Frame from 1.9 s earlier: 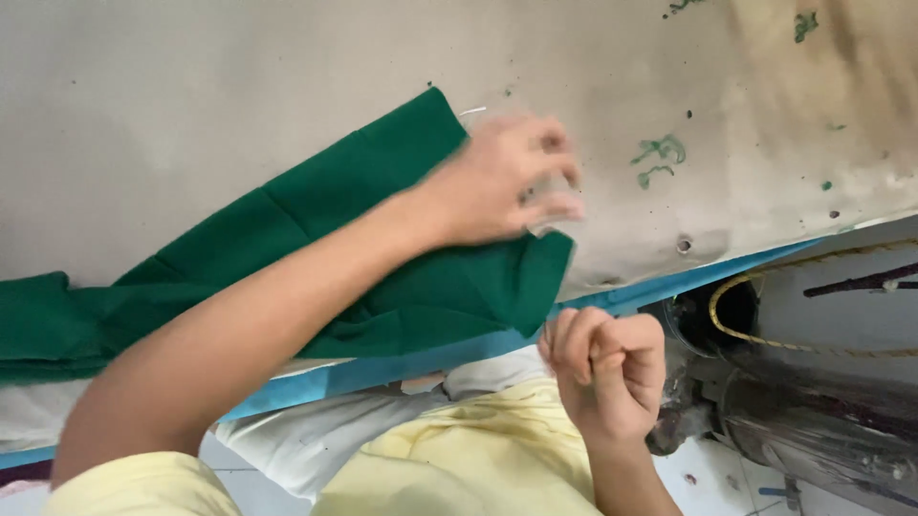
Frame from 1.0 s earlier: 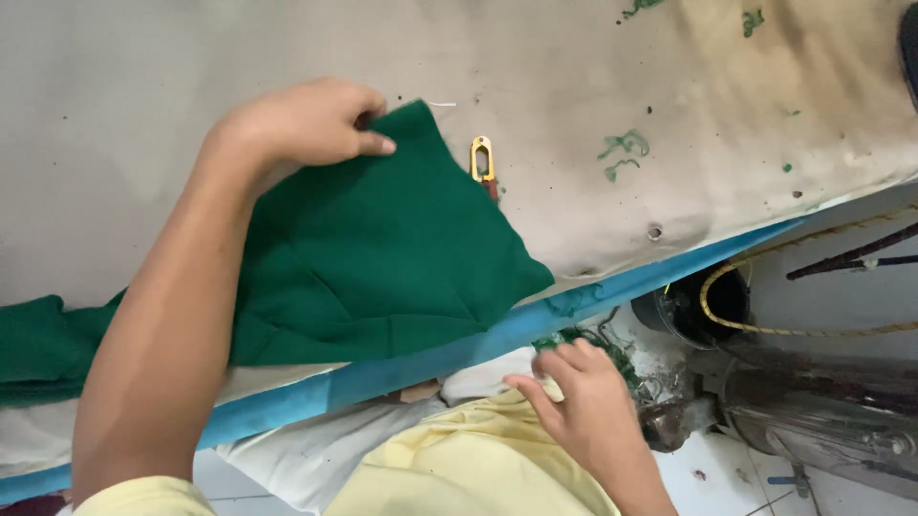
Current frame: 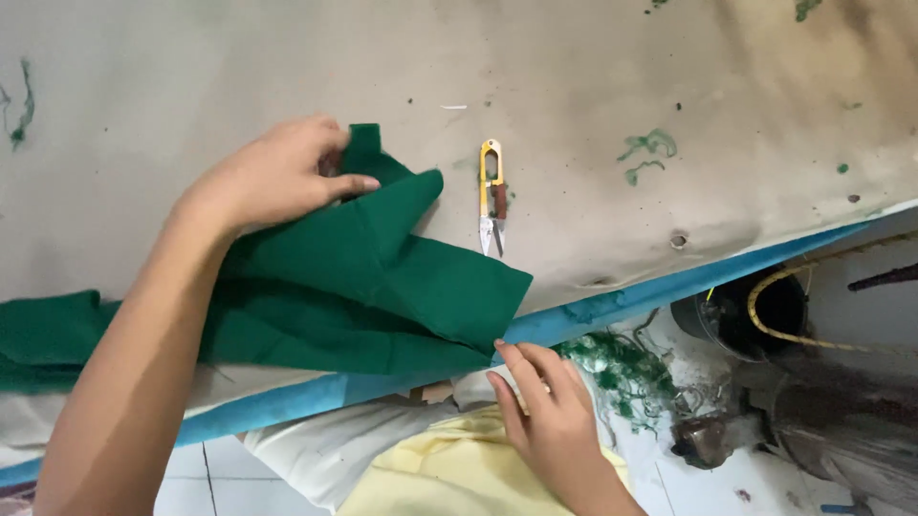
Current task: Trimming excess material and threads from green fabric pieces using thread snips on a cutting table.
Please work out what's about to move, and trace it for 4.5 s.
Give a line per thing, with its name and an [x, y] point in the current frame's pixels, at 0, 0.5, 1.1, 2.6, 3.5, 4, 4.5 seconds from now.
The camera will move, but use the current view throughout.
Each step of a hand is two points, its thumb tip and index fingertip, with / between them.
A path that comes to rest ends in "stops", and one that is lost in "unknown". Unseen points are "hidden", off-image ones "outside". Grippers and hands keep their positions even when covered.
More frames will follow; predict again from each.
large green fabric piece: [323, 287] [308, 235] [300, 220] hidden [286, 230] [281, 240] [256, 238]
left hand: [374, 181]/[328, 173] [279, 27]/[253, 48] [248, 19]/[244, 31] unknown
right hand: [497, 380]/[500, 352] [510, 348]/[538, 381] [648, 332]/[635, 362] [729, 336]/[732, 328] [806, 322]/[747, 306] [681, 315]/[686, 299] [477, 320]/[481, 298]

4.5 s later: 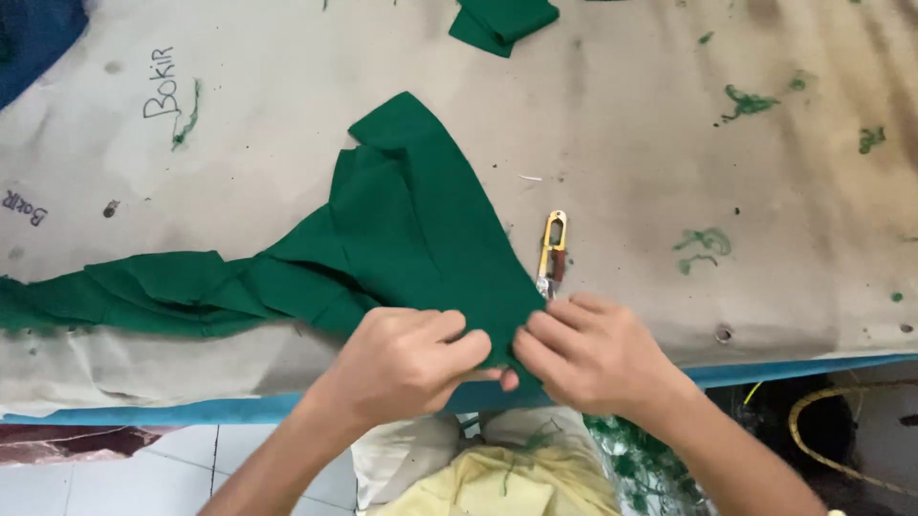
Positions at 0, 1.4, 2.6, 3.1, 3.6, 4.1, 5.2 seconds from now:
large green fabric piece: [351, 258] [229, 260] [244, 299] [182, 268] [198, 287] [218, 270] [325, 153]
small curved green fabric strip: hidden [470, 210] [578, 272] [575, 232] [611, 271] hidden [480, 177]
left hand: [503, 365]/[456, 365] [420, 286]/[386, 266] [194, 255]/[134, 252] [420, 291]/[389, 258] [174, 208]/[173, 198] [256, 192]/[210, 196] [396, 39]/[411, 95]
right hand: [525, 366]/[529, 348] [426, 268]/[448, 276] [678, 261]/[700, 267] [422, 286]/[440, 256] [652, 292]/[682, 300] unknown

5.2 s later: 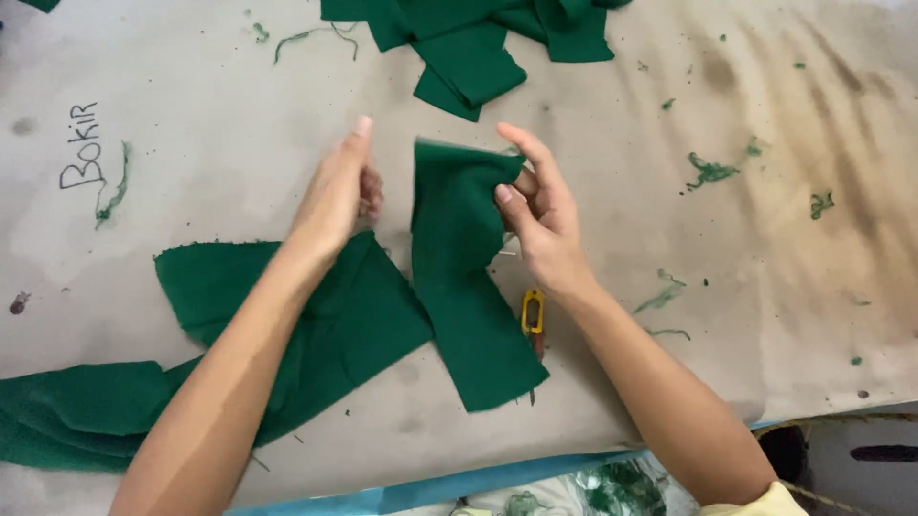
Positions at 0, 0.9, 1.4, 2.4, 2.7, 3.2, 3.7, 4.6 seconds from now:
small curved green fabric strip: [459, 265] [327, 177] [360, 186] [421, 200] [434, 224] [411, 189] [418, 191] [424, 193]
yellow thread snips: [534, 327] [523, 335] [507, 281] [557, 209] [555, 202] [491, 231] [479, 225] [476, 219]
left hand: [367, 130]/[382, 176] [287, 116]/[271, 99] [350, 143]/[328, 117] [402, 176]/[407, 160] [465, 220]/[457, 194] [415, 204]/[399, 176] [462, 204]/[433, 183] [468, 220]/[437, 204]
right hand: [505, 189]/[508, 135] [532, 348]/[523, 311] [518, 322]/[514, 299] [502, 197]/[504, 214] [502, 196]/[509, 195] [478, 226]/[472, 246] [477, 227]/[481, 255] [489, 219]/[485, 254]

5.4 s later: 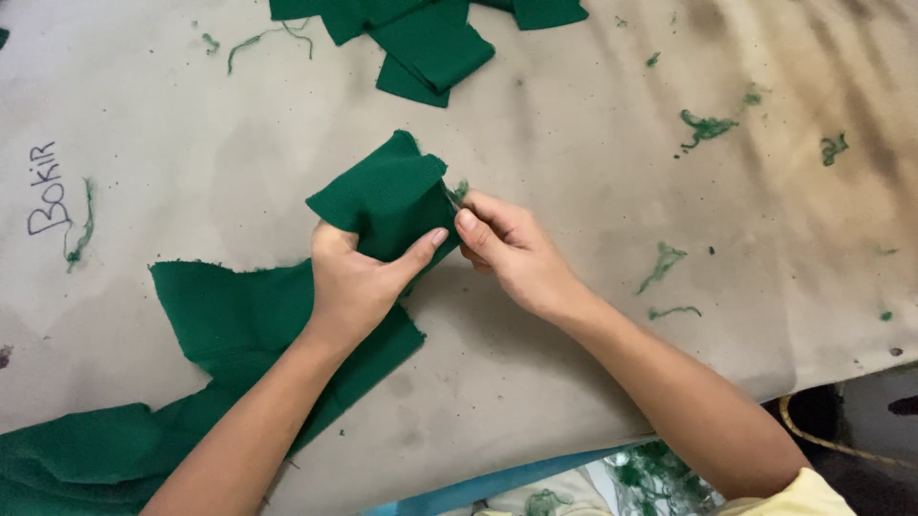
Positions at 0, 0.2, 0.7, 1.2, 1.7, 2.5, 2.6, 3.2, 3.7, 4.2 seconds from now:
small curved green fabric strip: [390, 201] [388, 201] [351, 192] [330, 187] [292, 185] [348, 185] [354, 189] [367, 198] stops
yellow thread snips: [458, 206] [463, 206] [487, 229] [502, 220] [463, 248] [465, 210] [460, 215] [455, 216] stops
left hand: [436, 224]/[400, 212] [438, 225]/[400, 214] [408, 216]/[349, 179] [346, 173]/[278, 124] [266, 148]/[207, 118] [408, 218]/[350, 171] [412, 219]/[354, 183] [421, 222]/[367, 202] [424, 221]/[370, 205] [428, 217]/[373, 193]
right hand: [462, 206]/[470, 248] [468, 201]/[472, 244] [434, 252]/[430, 221] [450, 240]/[442, 224] [434, 274]/[446, 270] [467, 217]/[451, 230] [464, 222]/[447, 235] [464, 225]/[447, 245] stops

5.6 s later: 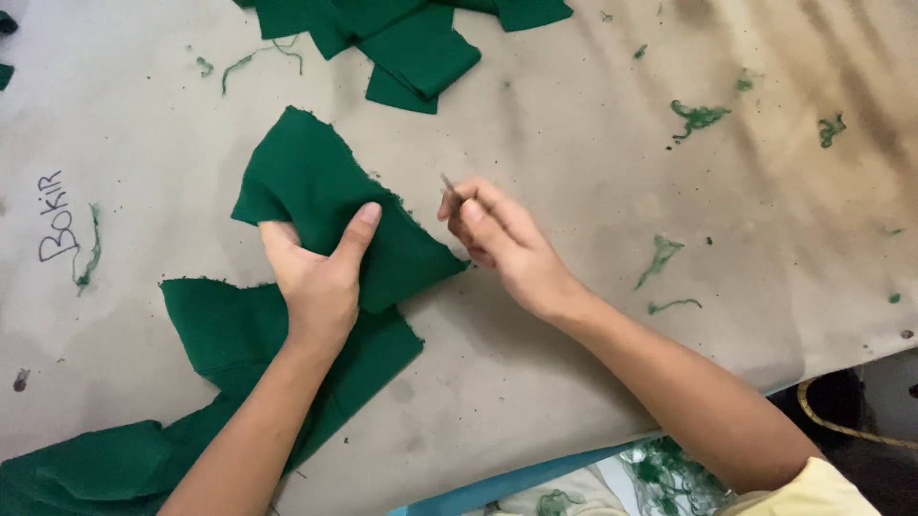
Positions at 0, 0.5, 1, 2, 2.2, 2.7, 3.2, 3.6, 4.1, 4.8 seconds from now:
small curved green fabric strip: [341, 205] [349, 214] [351, 210] [358, 217] [359, 217] [360, 219] [345, 232] [355, 248] [390, 247] [395, 226]
yellow thread snips: [458, 198] [434, 225] [443, 219] [436, 226] [435, 223] [451, 204] [462, 264] [491, 285] [499, 222] [514, 206]
left hand: [371, 214]/[318, 189] [387, 219]/[328, 196] [387, 216]/[326, 194] [402, 214]/[339, 210] [406, 217]/[343, 212] [398, 226]/[345, 220] [271, 164]/[244, 163] [282, 167]/[253, 173] [416, 222]/[377, 212] [419, 238]/[374, 198]
right hand: [469, 199]/[438, 218] [447, 226]/[427, 246] [456, 214]/[435, 246] [452, 221]/[431, 251] [451, 223]/[426, 249] [454, 218]/[435, 227] [448, 289]/[458, 289] [483, 323]/[478, 288] [443, 224]/[442, 227] [468, 194]/[450, 189]

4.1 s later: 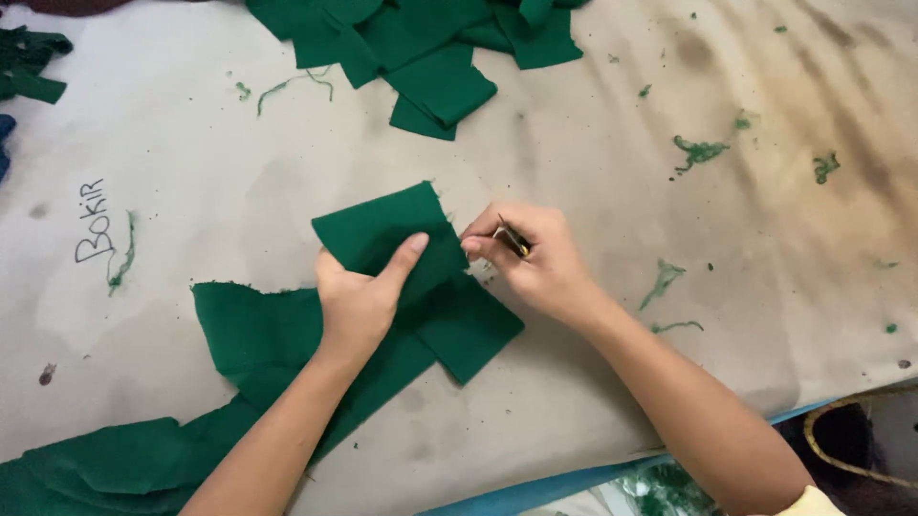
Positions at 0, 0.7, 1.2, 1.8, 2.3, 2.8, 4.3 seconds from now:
small curved green fabric strip: [409, 258] [415, 239] [411, 260] [431, 275] [421, 267] [423, 265] [405, 262]
yellow thread snips: [512, 238] [527, 224] [497, 256] [563, 198] [539, 221] [513, 238] [541, 207]
left hand: [435, 236]/[398, 226] [437, 250]/[397, 212] [401, 222]/[377, 204] [419, 228]/[402, 231] [404, 215]/[383, 225] [408, 217]/[386, 223] [385, 195]/[371, 213]
right hand: [460, 238]/[460, 241] [485, 211]/[468, 206] [453, 263]/[445, 246] [516, 183]/[505, 204] [483, 212]/[489, 231] [462, 231]/[466, 242] [496, 198]/[480, 179]

